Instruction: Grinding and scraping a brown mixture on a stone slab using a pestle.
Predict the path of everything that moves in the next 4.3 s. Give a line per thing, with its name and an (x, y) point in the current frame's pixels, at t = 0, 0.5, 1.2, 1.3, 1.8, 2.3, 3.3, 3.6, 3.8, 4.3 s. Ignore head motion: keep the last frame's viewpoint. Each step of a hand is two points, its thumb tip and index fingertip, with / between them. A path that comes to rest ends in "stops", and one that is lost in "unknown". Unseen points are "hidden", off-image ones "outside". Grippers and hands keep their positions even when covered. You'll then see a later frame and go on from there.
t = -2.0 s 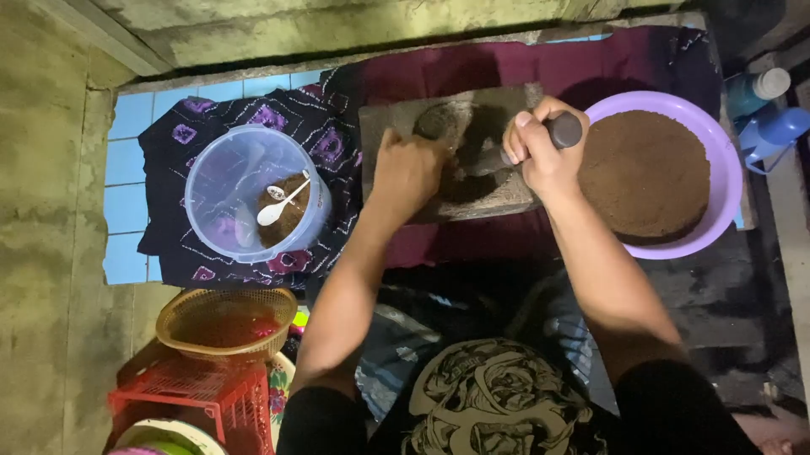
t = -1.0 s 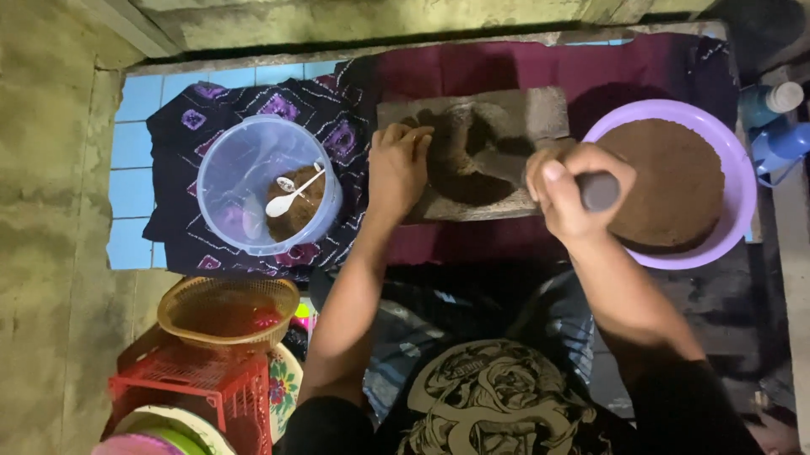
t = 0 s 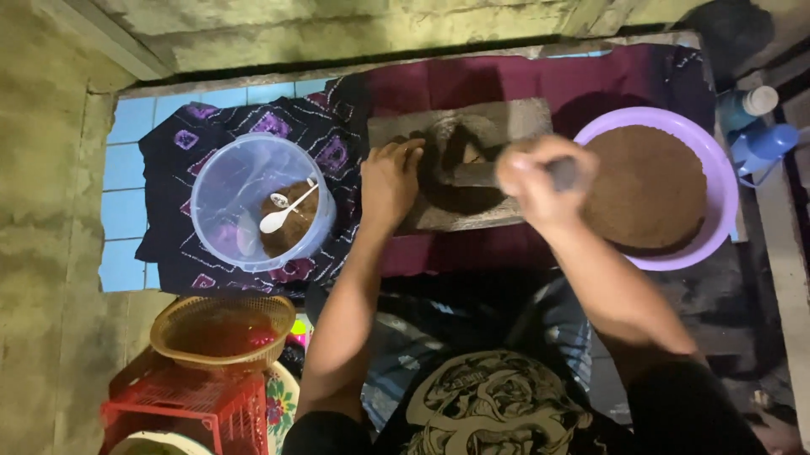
dark stone pestle: (509, 174) (507, 155) (510, 135) (513, 142) (516, 171) (506, 164) (509, 177) (516, 170) (510, 164) (530, 169)
right hand: (510, 157)/(524, 171) (505, 123)/(520, 147) (512, 100)/(525, 129) (518, 102)/(527, 128) (524, 145)/(540, 172) (490, 136)/(509, 163) (507, 154)/(526, 185) (516, 141)/(531, 167) (496, 138)/(510, 169) (532, 139)/(545, 159)

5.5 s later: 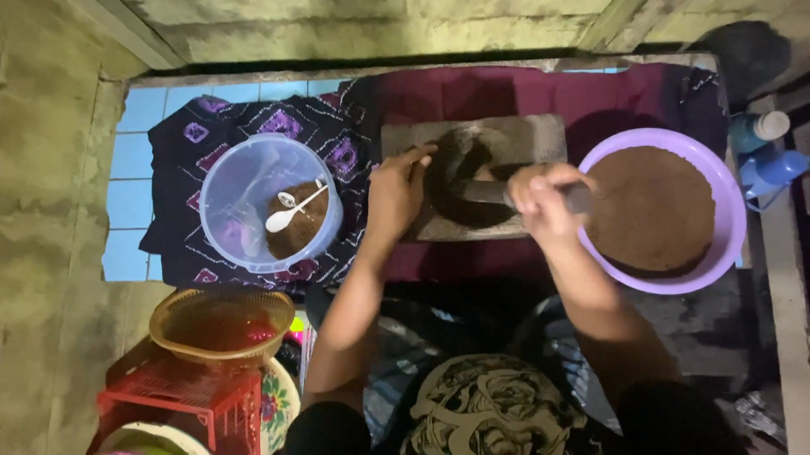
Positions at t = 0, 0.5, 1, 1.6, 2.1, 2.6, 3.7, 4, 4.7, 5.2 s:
dark stone pestle: (524, 195) (526, 200) (549, 203) (548, 195) (541, 184) (556, 175) (576, 199) (543, 200) (509, 202) (521, 191)
left hand: (426, 159)/(433, 152) (440, 166)/(451, 163) (443, 173)/(448, 171) (429, 169)/(431, 163) (433, 174)/(441, 165) (450, 170)/(451, 177) (435, 174)/(426, 188) (427, 170)/(420, 177) (434, 176)/(445, 161) (430, 176)/(444, 161)
right hand: (533, 181)/(544, 197) (522, 186)/(537, 214) (565, 184)/(577, 203) (556, 178)/(572, 209) (545, 166)/(557, 187) (601, 150)/(605, 168) (617, 199)/(619, 209) (547, 185)/(561, 209) (501, 189)/(511, 212) (528, 175)/(540, 188)

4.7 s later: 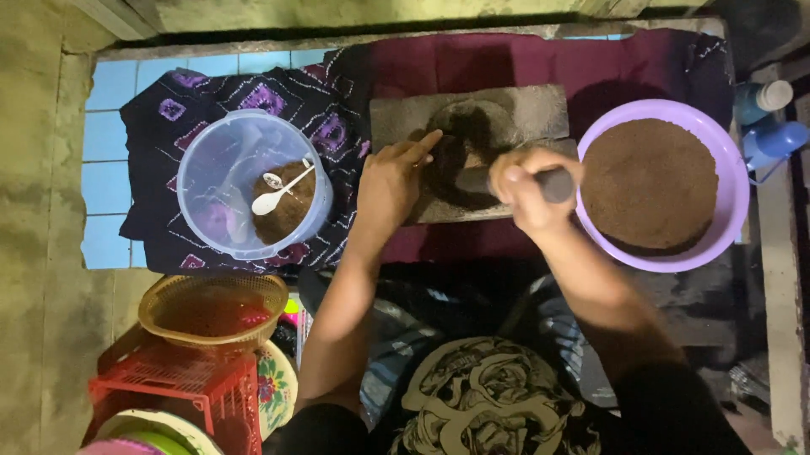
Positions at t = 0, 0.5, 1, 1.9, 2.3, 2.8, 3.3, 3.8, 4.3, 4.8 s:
dark stone pestle: (511, 183) (524, 171) (570, 182) (531, 147) (518, 114) (537, 123) (562, 152) (544, 151) (506, 154) (541, 142)
left hand: (429, 154)/(441, 138) (426, 154)/(440, 137) (428, 155)/(440, 139) (424, 141)/(428, 133) (421, 110)/(422, 121) (422, 113)/(414, 121) (425, 111)/(412, 124) (425, 110)/(413, 118) (427, 109)/(417, 114) (427, 113)/(423, 110)
right hand: (503, 169)/(513, 194) (532, 154)/(545, 167) (589, 166)/(604, 181) (524, 111)/(550, 138) (535, 48)/(543, 69) (560, 63)/(571, 90) (590, 120)/(602, 149) (549, 115)/(558, 130) (499, 124)/(515, 150) (540, 94)/(552, 122)

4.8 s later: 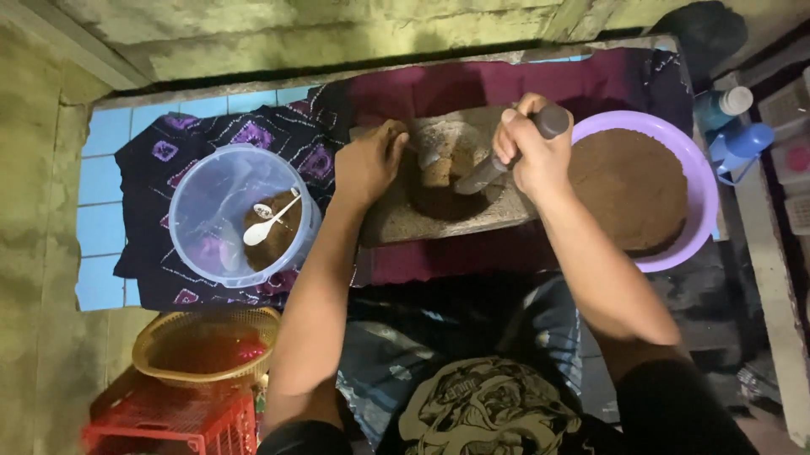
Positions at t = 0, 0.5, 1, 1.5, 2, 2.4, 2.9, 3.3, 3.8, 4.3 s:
dark stone pestle: (509, 154) (529, 164) (512, 194) (519, 199) (522, 185) (505, 182) (510, 203) (501, 213) (501, 219) (511, 222)
left hand: (403, 137)/(401, 135) (407, 146)/(408, 153) (401, 162)/(409, 158) (409, 172)/(422, 157) (410, 169)/(420, 160) (414, 171)/(425, 160) (415, 167)/(418, 161) stops
right hand: (502, 111)/(516, 136) (513, 133)/(520, 157) (498, 174)/(512, 197) (523, 181)/(536, 202) (532, 166)/(548, 191) (500, 162)/(515, 183) (511, 189)/(525, 217) (489, 206)/(503, 231) (490, 218)/(506, 237) (528, 230)/(532, 248)

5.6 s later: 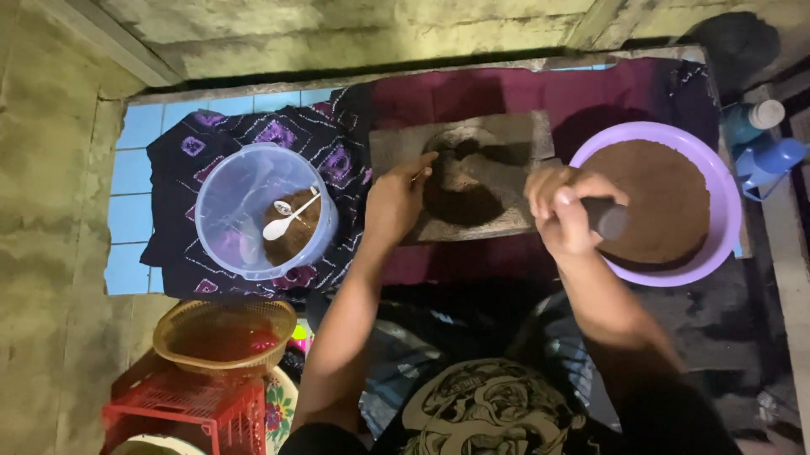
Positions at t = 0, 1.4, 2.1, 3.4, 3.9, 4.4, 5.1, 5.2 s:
dark stone pestle: (542, 192) (536, 187) (530, 180) (558, 186) (535, 199) (518, 197) (539, 183) (532, 185)
left hand: (426, 171)/(435, 156) (427, 172)/(436, 160) (430, 167)/(440, 153) (442, 185)/(446, 182) (423, 181)/(428, 177) stops
right hand: (556, 188)/(563, 207) (534, 169)/(542, 197) (535, 155)/(545, 179) (567, 167)/(582, 195) (536, 184)/(552, 204) (510, 183)/(523, 192) (529, 156)/(549, 185) (517, 160)/(535, 177)

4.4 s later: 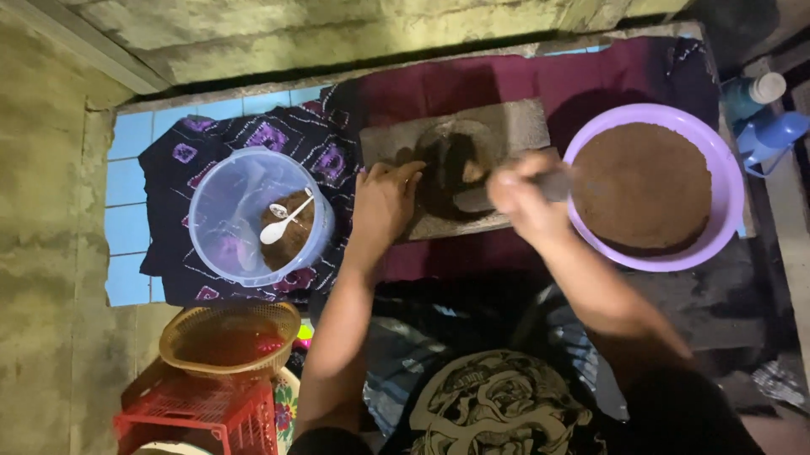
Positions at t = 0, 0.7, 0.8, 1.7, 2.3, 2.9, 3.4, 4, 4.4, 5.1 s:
dark stone pestle: (513, 192) (533, 177) (526, 179) (555, 184) (557, 196) (525, 187) (534, 188) (536, 186) (519, 190) (531, 178)
left hand: (416, 176)/(421, 168) (415, 175)/(422, 170) (416, 175)/(422, 170) (459, 169)/(460, 167) (440, 169)/(439, 173) (417, 170)/(418, 167) (418, 161)/(422, 155) (426, 158)/(430, 156) (431, 150)/(434, 147) (424, 152)/(428, 147)
right hand: (504, 178)/(517, 187) (521, 151)/(543, 179) (509, 154)/(529, 171) (555, 164)/(567, 194) (560, 178)/(576, 210) (520, 173)/(535, 198) (527, 166)/(546, 196) (536, 164)/(551, 192) (516, 175)/(532, 194) (514, 159)/(532, 188)

